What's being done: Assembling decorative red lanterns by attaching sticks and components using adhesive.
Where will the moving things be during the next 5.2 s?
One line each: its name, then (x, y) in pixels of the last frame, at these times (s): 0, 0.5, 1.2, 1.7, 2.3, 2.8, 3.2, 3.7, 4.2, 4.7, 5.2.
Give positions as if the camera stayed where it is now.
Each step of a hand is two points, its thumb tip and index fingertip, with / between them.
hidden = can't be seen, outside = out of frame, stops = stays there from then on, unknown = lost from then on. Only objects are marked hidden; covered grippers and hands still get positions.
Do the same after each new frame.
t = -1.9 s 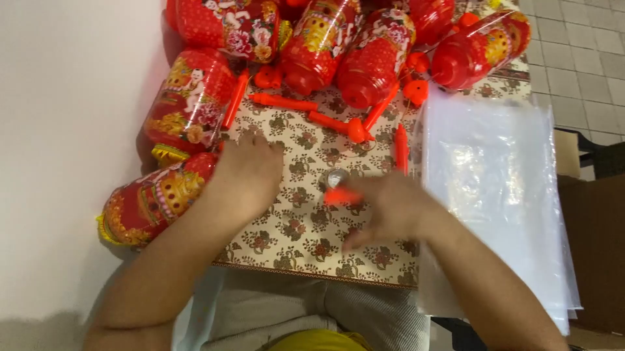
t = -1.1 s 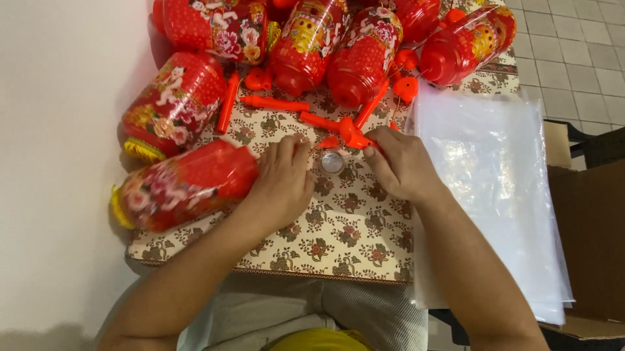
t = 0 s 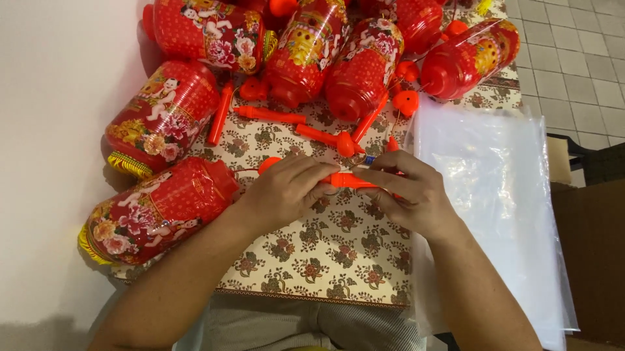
red lantern with yellow tassel: (161, 211) (161, 211) (161, 211) (161, 211) (161, 211) (161, 211) (161, 211) (161, 211) (231, 194) (289, 216) (289, 216)
red lantern with yellow tassel: (163, 117) (163, 117) (163, 117) (163, 117) (163, 117) (163, 117) (163, 117) (163, 117) (163, 117) (173, 123) (75, 85)
red plastic lantern handle: (350, 180) (351, 187) (355, 198) (353, 187) (355, 186) (353, 187) (353, 187) (349, 184) (408, 132) (419, 140) (419, 144)
red plastic lantern cap: (270, 165) (270, 165) hidden hidden hidden hidden hidden hidden (333, 151) (362, 123) (360, 134)
left hand: (336, 186)/(341, 170) (338, 195)/(343, 178) (331, 203)/(332, 196) (332, 194)/(337, 181) (334, 196)/(334, 185) (336, 196)/(335, 186) (336, 198)/(336, 186) (337, 194)/(334, 185) (288, 233)/(257, 155) (198, 174)/(127, 120) (96, 121)/outside
right hand: (360, 186)/(357, 172) (366, 189)/(356, 180) (350, 210)/(358, 191) (345, 197)/(350, 180) (349, 196)/(355, 178) (345, 196)/(352, 178) (347, 198)/(356, 183) (349, 192)/(349, 178) (420, 156)/(407, 145) (422, 166)/(419, 164) (424, 168)/(419, 167)

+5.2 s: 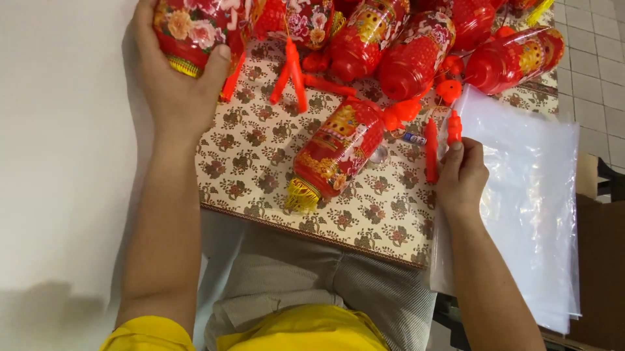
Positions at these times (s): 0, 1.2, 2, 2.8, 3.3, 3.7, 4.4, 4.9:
red lantern with yellow tassel: (340, 148) (293, 108) (260, 149) (283, 147) (291, 152) (277, 150) (275, 145) (275, 145)
red lantern with yellow tassel: (200, 21) (238, 76) stops
red lantern with yellow tassel: (298, 20) (298, 20) (298, 20) (298, 20) (298, 20) (298, 20) outside outside
red plastic lantern handle: (454, 130) (396, 163) (351, 150) (345, 193) stops
red plastic lantern cap: (402, 111) (358, 96) (327, 124) (350, 146) stops
clear plastic bags: (513, 205) (511, 206) (528, 202) (511, 201) stops
left hand: (221, 45)/outside (283, 168)/(248, 104) (244, 199)/(227, 132) (261, 191)/(260, 139) (322, 177)/(316, 140) (323, 143)/(314, 123) (301, 27)/outside unknown
right hand: (459, 143)/(453, 146) (424, 186)/(465, 155) (511, 199)/(535, 167) (439, 191)/(467, 160) (384, 160)/(387, 142) (341, 76)/(346, 51) (372, 67)/(367, 52) (325, 67)/(323, 51)

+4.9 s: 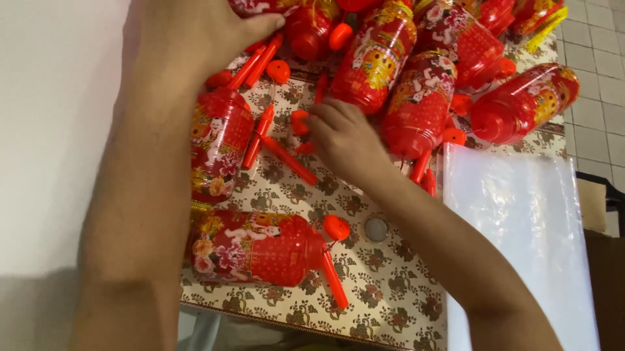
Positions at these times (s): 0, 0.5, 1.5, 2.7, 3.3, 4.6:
red lantern with yellow tassel: (238, 23) outside (314, 170) stops
red plastic lantern handle: (334, 280) (334, 280) (334, 280) (401, 216) (402, 220) (398, 215)
small white tissue: hidden hidden (407, 273) (401, 221) (392, 242) (388, 222)
right hand: (304, 133)/(300, 117) (234, 59)/(236, 62) (426, 283)/(424, 281) (401, 225)/(403, 219) (405, 237)/(410, 239) (384, 233)/(384, 228)

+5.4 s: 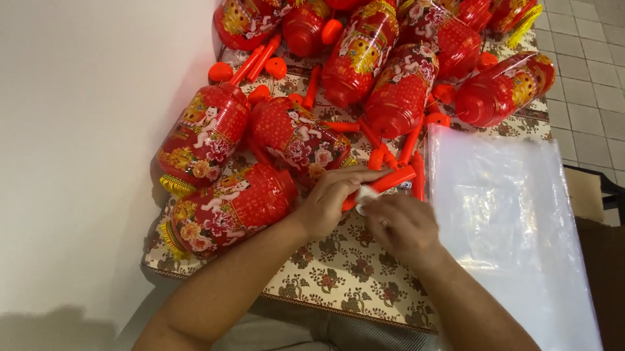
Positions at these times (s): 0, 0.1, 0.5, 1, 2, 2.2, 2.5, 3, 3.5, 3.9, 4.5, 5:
red plastic lantern handle: (381, 185) (381, 187) (379, 189) (383, 190) (379, 192) (384, 190) (382, 195) (382, 190) (378, 195) (372, 195) stops
small white tissue: (366, 196) (375, 189) (383, 185) (380, 185) (387, 182) (363, 200) (366, 201) (382, 186) (380, 187) (380, 187) (378, 190) (359, 202)
left hand: (366, 185)/(401, 172) (365, 187)/(400, 174) (364, 192)/(398, 180) (366, 197)/(396, 188) (364, 182)/(399, 176) (357, 177)/(393, 174) (358, 180)/(390, 187) (356, 179)/(394, 172) (359, 175)/(399, 184) (352, 176)/(387, 180) (347, 172)/(386, 192) (348, 176)/(385, 182)
right hand: (371, 204)/(370, 202) (378, 200)/(377, 199) (379, 202)/(383, 204) (380, 201)/(381, 199) (384, 198)/(383, 192) (375, 209)/(372, 210) (375, 211)/(373, 211) (377, 206)/(377, 200) (379, 205)/(376, 199) (380, 210)/(377, 207) (379, 205)/(376, 198) (371, 215)/(365, 208)

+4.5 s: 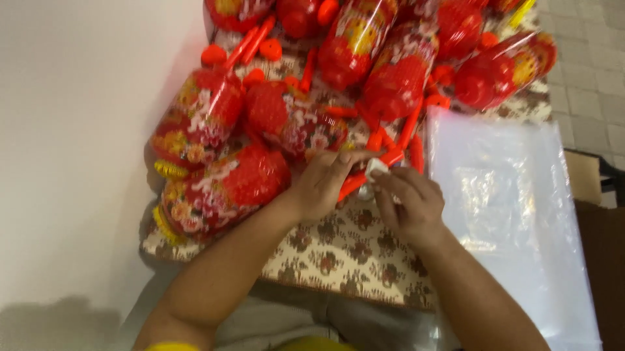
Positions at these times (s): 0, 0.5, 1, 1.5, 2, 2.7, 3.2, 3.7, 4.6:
red plastic lantern handle: (369, 172) (372, 173) (366, 176) (382, 165) (373, 170) (377, 171) (375, 163) (377, 162) (370, 164)
small white tissue: (376, 170) (358, 183) (379, 170) (376, 174) (379, 171) (367, 176) (386, 159) (373, 167) (367, 170)
left hand: (345, 150)/(384, 172) (346, 155)/(383, 162) (348, 157)/(382, 180) (358, 182)/(386, 152) (341, 142)/(379, 154) (341, 147)/(386, 157) (339, 151)/(394, 148) (349, 143)/(393, 151) (348, 163)/(383, 153)
right hand: (378, 185)/(375, 178) (370, 195)/(363, 188) (377, 184)/(378, 185) (379, 185)/(378, 181) (374, 186)/(373, 182) (374, 187)/(374, 188) (383, 183)/(377, 179) (371, 185)/(370, 175) (370, 185)/(370, 182)

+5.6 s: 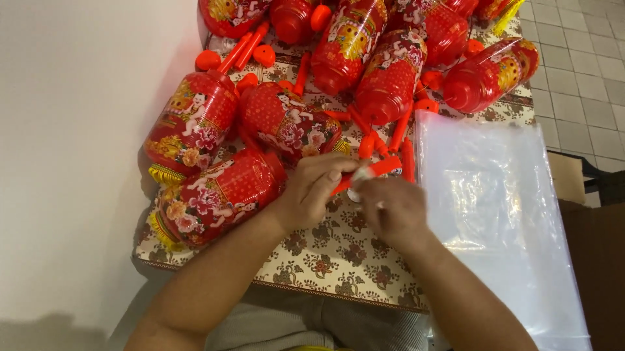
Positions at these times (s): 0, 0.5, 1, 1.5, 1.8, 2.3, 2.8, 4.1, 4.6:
red lantern with yellow tassel: (221, 198) (221, 198) (221, 198) (221, 198) (221, 198) (221, 198) (221, 198) (208, 206) (220, 193)
red plastic lantern handle: (366, 174) (363, 173) (365, 178) (364, 173) (362, 166) (363, 172) (361, 174) (362, 161) (369, 166)
red plastic lantern cap: hidden hidden hidden hidden hidden hidden hidden (312, 174) (293, 129)
small white tissue: (361, 176) (378, 168) (369, 181) (363, 180) (359, 181) (348, 190) (360, 182) (412, 179) (410, 192)
left hand: (335, 165)/(369, 164) (337, 167)/(373, 165) (334, 167)/(376, 179) (347, 162)/(367, 193) (338, 169)/(372, 163) (343, 179)/(382, 163) (319, 169)/(382, 156) (345, 183)/(345, 171) (333, 155)/(361, 126)
right hand: (366, 192)/(364, 190) (375, 186)/(372, 184) (372, 192)/(363, 190) (365, 189)/(366, 176) (363, 189)/(365, 178) (357, 197)/(359, 190) (357, 196)/(360, 194) (393, 173)/(391, 157) (393, 186)/(392, 164)

